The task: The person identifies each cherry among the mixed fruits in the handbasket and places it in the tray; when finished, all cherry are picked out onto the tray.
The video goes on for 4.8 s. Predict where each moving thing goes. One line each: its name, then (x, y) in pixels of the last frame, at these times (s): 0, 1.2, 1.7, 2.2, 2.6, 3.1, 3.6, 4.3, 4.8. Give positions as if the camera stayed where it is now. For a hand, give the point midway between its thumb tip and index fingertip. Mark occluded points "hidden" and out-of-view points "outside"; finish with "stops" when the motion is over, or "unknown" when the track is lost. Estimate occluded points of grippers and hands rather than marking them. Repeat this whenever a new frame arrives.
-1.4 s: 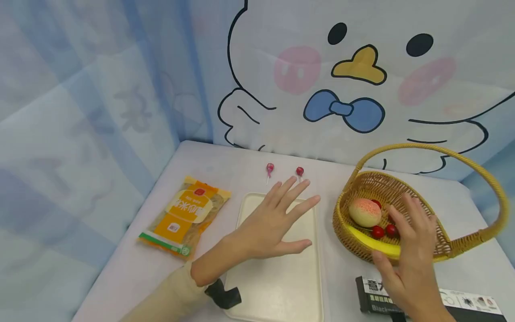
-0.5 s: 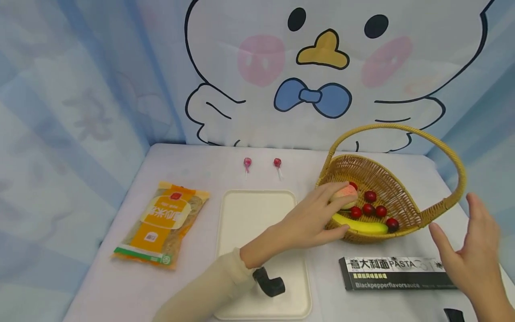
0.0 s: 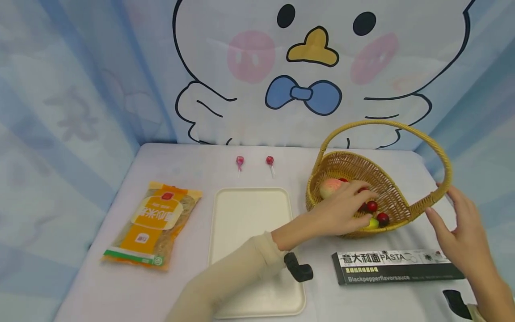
red cherry: hidden hidden hidden hidden (370, 202) (359, 193) (320, 189) (268, 190) (242, 193)
left hand: (373, 206) (382, 207) (377, 212) (381, 207) (378, 204) (366, 195) (328, 191) (277, 191) (250, 194)
right hand: (432, 194) (425, 194) stops

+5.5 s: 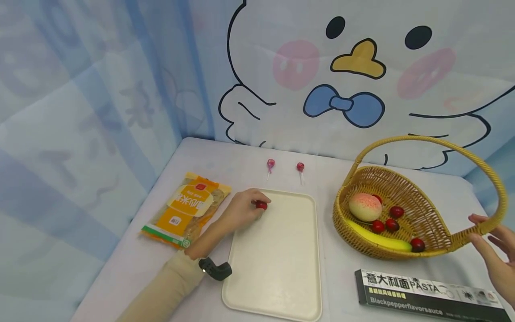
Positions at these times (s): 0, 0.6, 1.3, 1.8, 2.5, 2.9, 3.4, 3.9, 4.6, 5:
left hand: (268, 206) (270, 206) (290, 202) (318, 203) (364, 208) (392, 214) (409, 218) (417, 220) (413, 230) (408, 234)

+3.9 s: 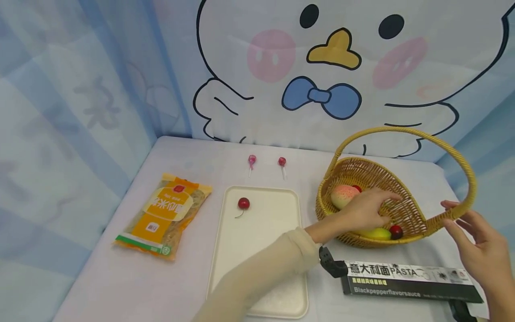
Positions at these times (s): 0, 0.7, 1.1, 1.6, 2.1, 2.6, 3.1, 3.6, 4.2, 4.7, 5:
red cherry: hidden hidden hidden hidden hidden (387, 214) (386, 205) (373, 198) (330, 197) (294, 191) (288, 193)
left hand: (395, 209) (392, 218) (387, 223) (385, 226) (387, 221) (396, 217) (398, 209) (385, 200) (340, 197) (303, 191) (296, 192)

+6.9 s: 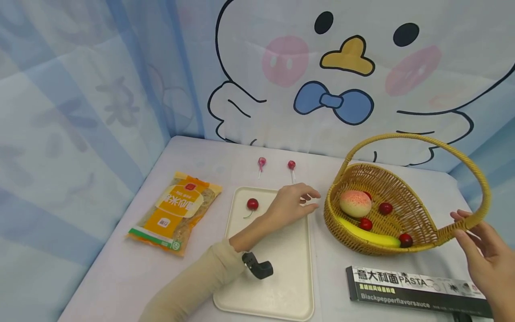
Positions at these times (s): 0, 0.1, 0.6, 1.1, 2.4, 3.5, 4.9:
red cherry: (366, 224) (366, 224) (366, 224) (366, 224) hidden hidden (351, 211)
left hand: (319, 201) (323, 201) (345, 205) (368, 212) (407, 229) (396, 235) (359, 214)

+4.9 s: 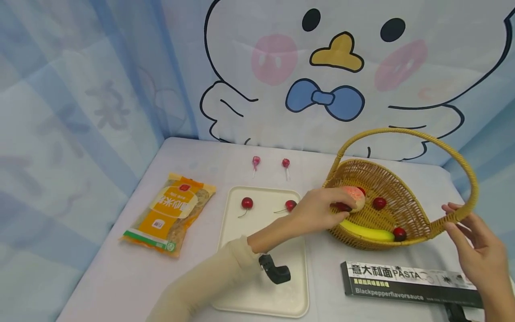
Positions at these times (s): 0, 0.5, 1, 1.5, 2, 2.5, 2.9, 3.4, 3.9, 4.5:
red cherry: (344, 207) (311, 205) (277, 203) (270, 206) (269, 208) (264, 207) stops
left hand: (351, 210) (319, 207) (285, 205) (278, 208) (277, 210) (275, 204) (289, 200) (324, 200) (368, 210) (407, 218)

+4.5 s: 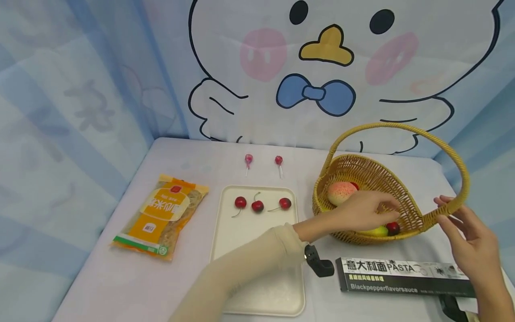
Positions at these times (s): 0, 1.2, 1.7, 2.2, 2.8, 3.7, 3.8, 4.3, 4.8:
red cherry: (393, 228) (393, 228) (396, 228) (389, 221) (380, 213) (341, 207) (336, 208) (298, 208) (259, 210)
left hand: (400, 213) (416, 201) (419, 208) unknown

